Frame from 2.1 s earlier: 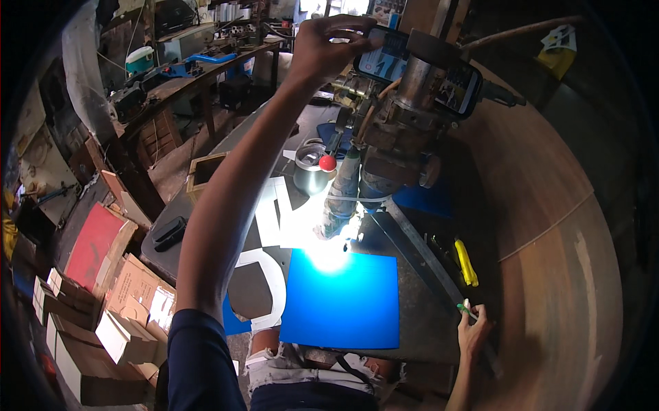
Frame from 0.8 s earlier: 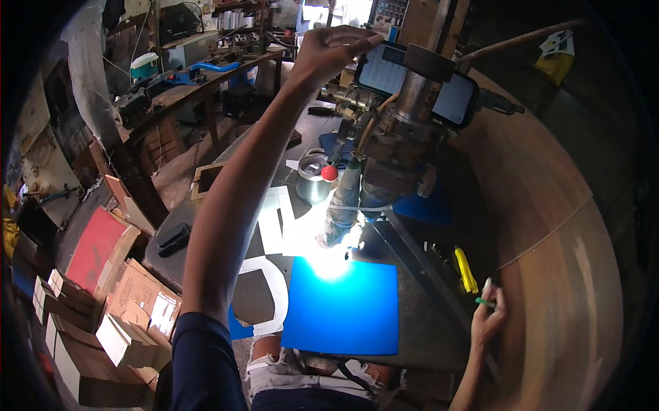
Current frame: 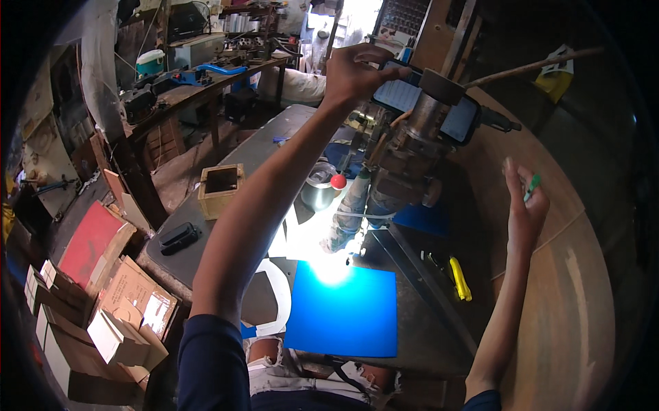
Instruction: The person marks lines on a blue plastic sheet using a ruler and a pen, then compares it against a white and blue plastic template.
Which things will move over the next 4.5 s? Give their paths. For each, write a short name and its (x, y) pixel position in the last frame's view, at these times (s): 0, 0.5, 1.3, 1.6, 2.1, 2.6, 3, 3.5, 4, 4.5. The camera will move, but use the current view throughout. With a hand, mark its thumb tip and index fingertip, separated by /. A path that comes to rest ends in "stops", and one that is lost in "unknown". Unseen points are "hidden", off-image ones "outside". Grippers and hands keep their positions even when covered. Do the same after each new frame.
blue plastic sheet: (342, 309) (342, 309) (342, 309) (342, 309) (342, 309) (342, 309) (342, 309) (342, 309) (342, 309) (326, 315)
steel ruler: (443, 295) (443, 295) (443, 295) (443, 295) (443, 295) (443, 295) (443, 295) (443, 295) (433, 285) (427, 293)
green and white pen: (530, 190) (446, 313) (441, 312) (442, 312) (442, 311) (444, 311) (443, 309) (444, 314) (460, 329) (465, 346)
white and blue plastic template: (259, 298) (259, 298) (259, 298) (259, 298) (259, 298) (259, 298) (259, 298) (259, 298) (259, 298) (246, 280)
left hand: (408, 72)/(384, 55) (398, 62)/(385, 57) (397, 65)/(382, 55) (398, 59)/(383, 55) (400, 66)/(383, 55) (402, 61)/(386, 55) (386, 62)/(369, 56) (371, 71)/(353, 63) (291, 322)/(292, 298) (261, 295)/(259, 264)
right hand: (511, 165)/(508, 162) (443, 304)/(446, 306) (440, 304)/(444, 307) (440, 303)/(444, 306) (440, 304)/(445, 306) (441, 304)/(445, 306) (441, 302)/(445, 304) (440, 306)/(444, 307) (449, 327)/(460, 330) (453, 343)/(461, 345)

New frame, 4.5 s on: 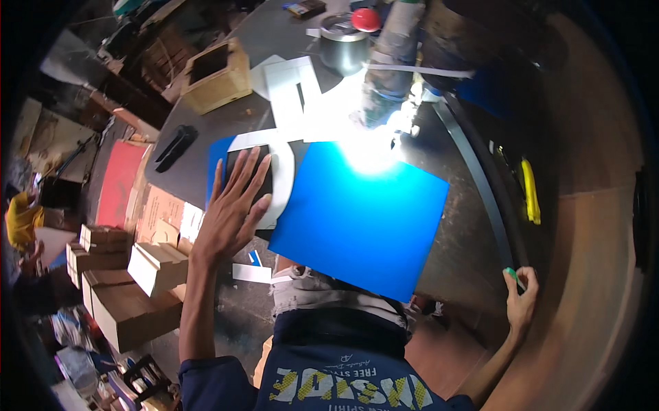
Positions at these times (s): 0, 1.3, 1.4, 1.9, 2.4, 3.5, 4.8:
blue plastic sheet: (360, 218) (370, 240) (371, 241) (372, 239) (369, 242) (363, 245) (363, 245)
steel ruler: (491, 200) (436, 251) (435, 254) (429, 266) (419, 269) (425, 273) (425, 267)
green and white pen: (517, 279) (523, 293) (523, 293) (512, 306) (503, 310) (500, 314) (499, 308)
white and blue plastic template: (251, 181) (249, 195) stops
left hand: (273, 197)/(269, 156) (336, 272)/(324, 225) (336, 269)/(327, 223) (337, 270)/(332, 224) (326, 267)/(317, 219) (325, 281)/(311, 219) (257, 252)/(250, 218)
right hand: (507, 271)/(514, 276) (508, 273)/(521, 288) (505, 273)/(519, 288) (495, 286)/(510, 300) (485, 291)/(503, 305) stops

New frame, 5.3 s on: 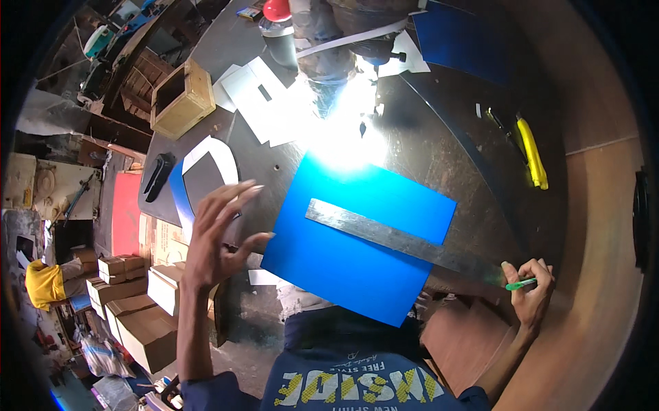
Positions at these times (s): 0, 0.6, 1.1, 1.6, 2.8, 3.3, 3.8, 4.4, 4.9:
blue plastic sheet: (358, 236) (388, 247) (395, 254) stops
steel ruler: (430, 253) (503, 171) (452, 222) (415, 235) (411, 247) (413, 249) (409, 252) stops
green and white pen: (522, 284) (563, 234) (542, 233) (492, 262) (491, 286) (468, 214) (467, 203) (468, 206) (470, 213)
left hand: (270, 237)/(257, 186) (340, 275)/(320, 205) (330, 239)/(300, 163) (329, 248)/(337, 231) (333, 260)/(345, 239) (321, 255)/(331, 237) (319, 258)/(328, 239) stops
right hand: (506, 262)/(523, 278) (543, 221)/(561, 229) (518, 215)/(538, 227) (456, 246)/(479, 215) (470, 252)/(480, 235) (452, 217)/(447, 216) (416, 230)/(425, 213) (416, 231)/(425, 214) (414, 232)/(420, 221)

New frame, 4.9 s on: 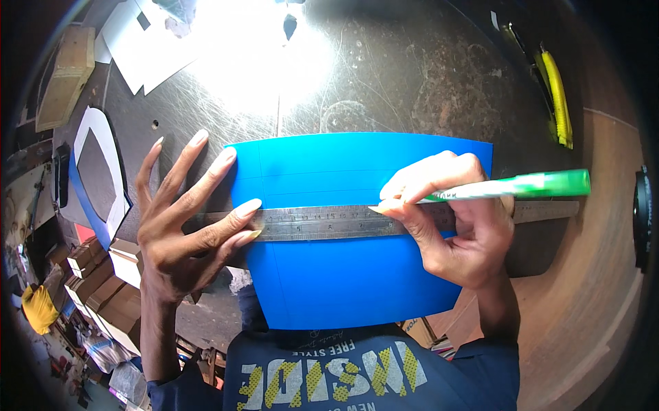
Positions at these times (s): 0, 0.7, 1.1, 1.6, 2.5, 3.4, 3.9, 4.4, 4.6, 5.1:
blue plastic sheet: (356, 228) (365, 231) (366, 229) (366, 229) (380, 232) (351, 159) stops
steel ruler: (378, 221) (437, 220) (440, 216) (436, 215) (451, 210) (403, 240) (384, 241) (379, 241) (377, 242) (395, 232)
green and white pen: (489, 189) (517, 253) (512, 258) (508, 261) (541, 230) (510, 238) (485, 279) (480, 289) stops
left hand: (251, 232)/(254, 209) (321, 240)/(348, 212) (326, 232)/(347, 206) (322, 231)/(347, 208) (298, 263)/(286, 173) (264, 256)/(267, 230) (266, 259)/(274, 241) (268, 264)/(276, 241) (268, 265)/(277, 241) unknown
right hand: (392, 203)/(403, 193) (484, 224)/(505, 192) (492, 220)/(506, 198) (492, 220)/(504, 198) (519, 215)/(544, 198) (469, 218)/(512, 216) (448, 242)/(470, 212) (450, 240)/(464, 216) (452, 239)/(466, 218) (456, 237)/(467, 217)

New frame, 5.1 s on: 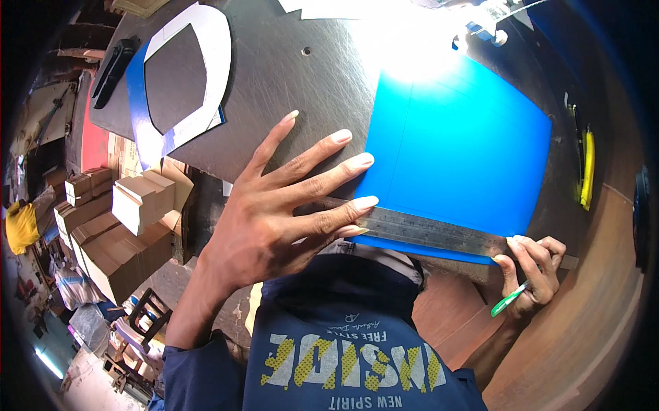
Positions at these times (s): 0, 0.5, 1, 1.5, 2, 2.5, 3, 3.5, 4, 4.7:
blue plastic sheet: (454, 162) (454, 162) (454, 162) (454, 162) (454, 162) (454, 162) (454, 162) (454, 162) (454, 164) (414, 145)
steel ruler: (450, 236) (448, 236) (450, 237) (441, 237) (433, 236) (432, 236) (432, 236) (449, 238) (521, 205) (536, 166)
green and white pen: (510, 298) (507, 298) (508, 299) (536, 253) (530, 225) (529, 226) (527, 238) (586, 238) (548, 245) (561, 172)
right hand: (497, 251)/(509, 237) (495, 252)/(509, 237) (495, 254)/(511, 236) (535, 259)/(517, 249) (466, 227)/(487, 215) (466, 227)/(485, 217) (462, 229)/(482, 224) (584, 235)/(569, 218) (526, 232)/(547, 244) (557, 168)/(574, 165)

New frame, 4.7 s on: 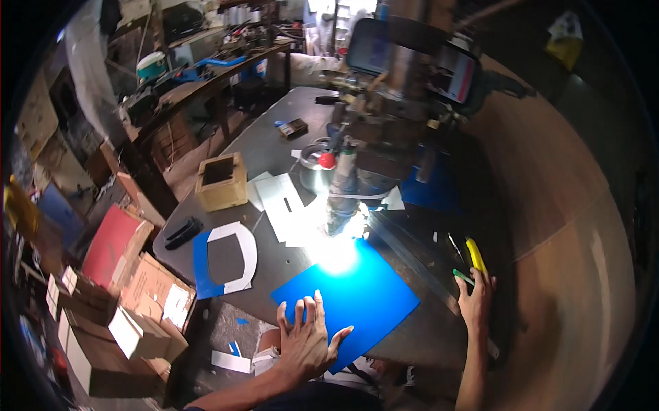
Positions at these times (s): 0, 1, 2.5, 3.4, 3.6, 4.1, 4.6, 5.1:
blue plastic sheet: (347, 303) (346, 308) (346, 308) (346, 308) (346, 308) (346, 308) (347, 308) (339, 322)
green and white pen: (464, 277) (464, 281) (463, 279) (463, 278) (462, 276) (462, 279) (479, 347) (397, 372)
long dark straightedge strip: (453, 272) (453, 272) (453, 272) (453, 272) (453, 272) (453, 272) (447, 306) (376, 326)
left hand: (345, 328)/(314, 293) (319, 122)/(296, 95) (373, 18)/(362, 18) (374, 17)/(361, 18) (369, 12)/(361, 15) (349, 20)/(337, 22) (328, 315)/(303, 273) (327, 326)/(291, 280)
right hand: (460, 277)/(472, 266) (458, 273)/(469, 275) (457, 272)/(466, 274) (458, 272)/(467, 275) (458, 271)/(467, 273) (456, 273)/(465, 273) (464, 322)/(471, 335) (386, 350)/(390, 328)

